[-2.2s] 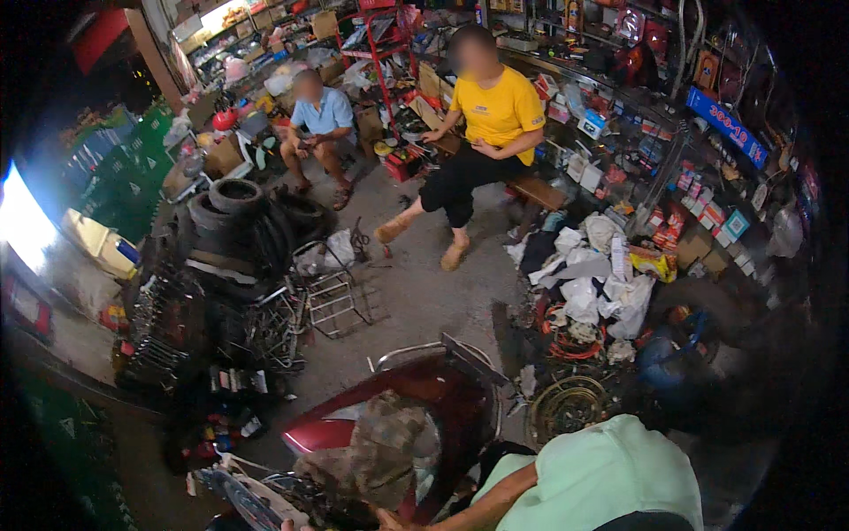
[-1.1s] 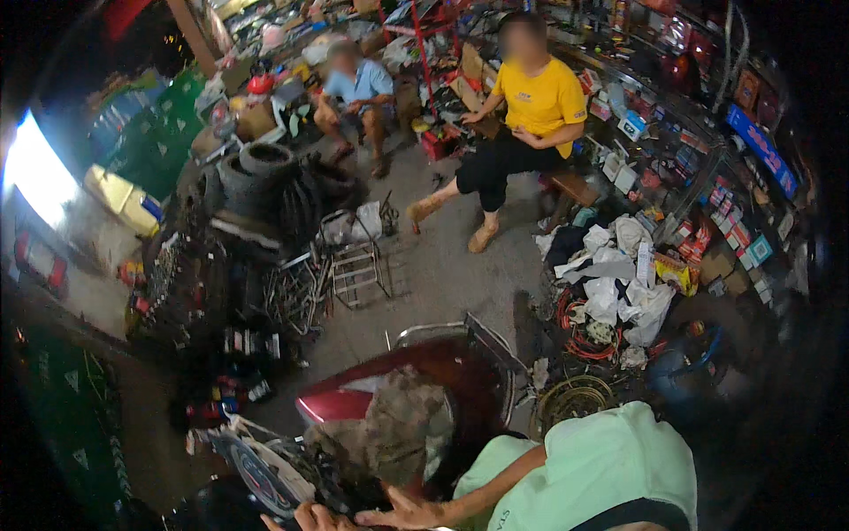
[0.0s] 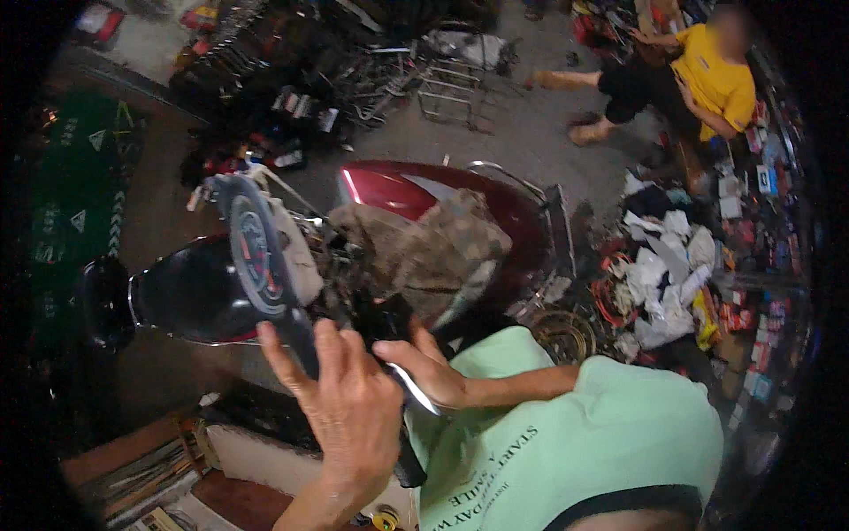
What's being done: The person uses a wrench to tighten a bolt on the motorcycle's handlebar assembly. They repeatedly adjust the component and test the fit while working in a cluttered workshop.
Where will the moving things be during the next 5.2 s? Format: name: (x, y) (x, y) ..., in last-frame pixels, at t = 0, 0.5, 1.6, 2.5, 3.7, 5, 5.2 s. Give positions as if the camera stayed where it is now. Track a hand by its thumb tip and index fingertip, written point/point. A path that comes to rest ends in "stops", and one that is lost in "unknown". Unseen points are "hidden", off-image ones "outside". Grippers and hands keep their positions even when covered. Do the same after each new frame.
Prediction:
silver brake lever with black master cylinder: (394, 348) (403, 319) (402, 326) (403, 342) (392, 313) (386, 309) (386, 307)
left hand: (363, 371)/(353, 359) (372, 369)/(366, 359) (367, 355)/(345, 339) (392, 381)/(342, 365) (308, 374)/(344, 344) (354, 351)/(337, 335) (354, 342)/(340, 330)
right hand: (379, 344)/(370, 307) (392, 338)/(380, 312) (389, 340)/(375, 305) (396, 346)/(377, 309) (396, 329)/(396, 276) (391, 335)/(387, 287) (387, 332)/(391, 287)

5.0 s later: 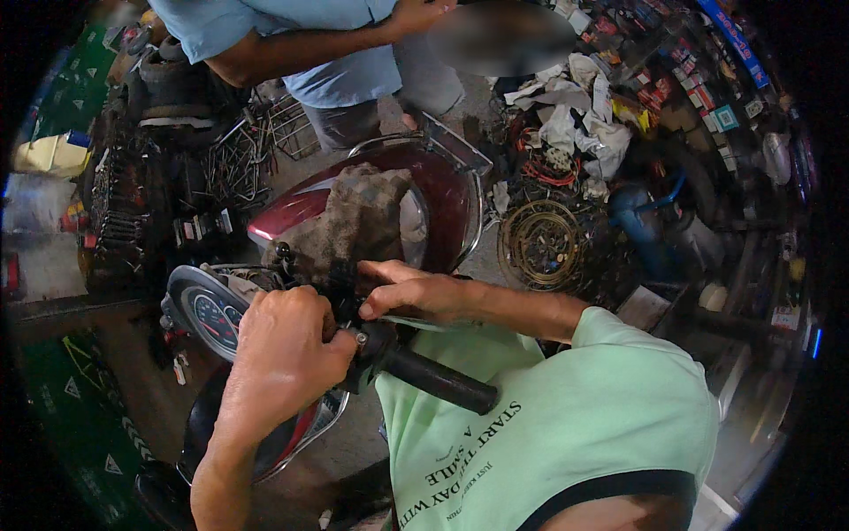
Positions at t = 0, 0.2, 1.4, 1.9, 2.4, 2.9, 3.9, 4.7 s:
silver brake lever with black master cylinder: (350, 297) (351, 297) (353, 296) (351, 301) (356, 312) (362, 316) (367, 313) (350, 319)
left hand: (338, 338)/(318, 338) (335, 333)/(318, 333) (311, 358)/(308, 328) (317, 406)/(315, 357) (310, 422)/(322, 379) (318, 426)/(320, 377) (315, 423)/(318, 371) (321, 424)/(306, 374)
right hand: (366, 309)/(341, 284) (362, 311)/(347, 283) (369, 310)/(334, 285) (364, 314)/(333, 292) (367, 317)/(343, 303) (377, 331)/(361, 317) (394, 328)/(378, 316) (376, 330)/(360, 323)

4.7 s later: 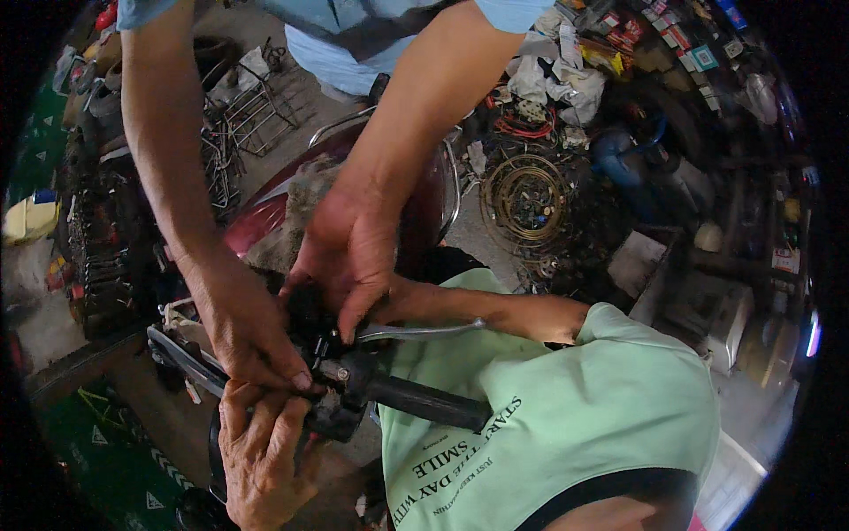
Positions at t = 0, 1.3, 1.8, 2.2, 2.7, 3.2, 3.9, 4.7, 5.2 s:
left hand: (322, 445)/(296, 402) (318, 441)/(309, 395) (319, 443)/(306, 392) (314, 439)/(304, 397) (303, 429)/(308, 388) (312, 438)/(304, 388) (301, 436)/(299, 384) (307, 435)/(307, 389) (310, 435)/(304, 386)
right hand: (363, 333)/(346, 327) (463, 298)/(466, 307) (435, 436)/(424, 406) (429, 417)/(408, 400) (426, 414)/(404, 394) (422, 413)/(401, 391) (416, 415)/(399, 391) (430, 326)/(447, 307) (409, 334)/(432, 330)

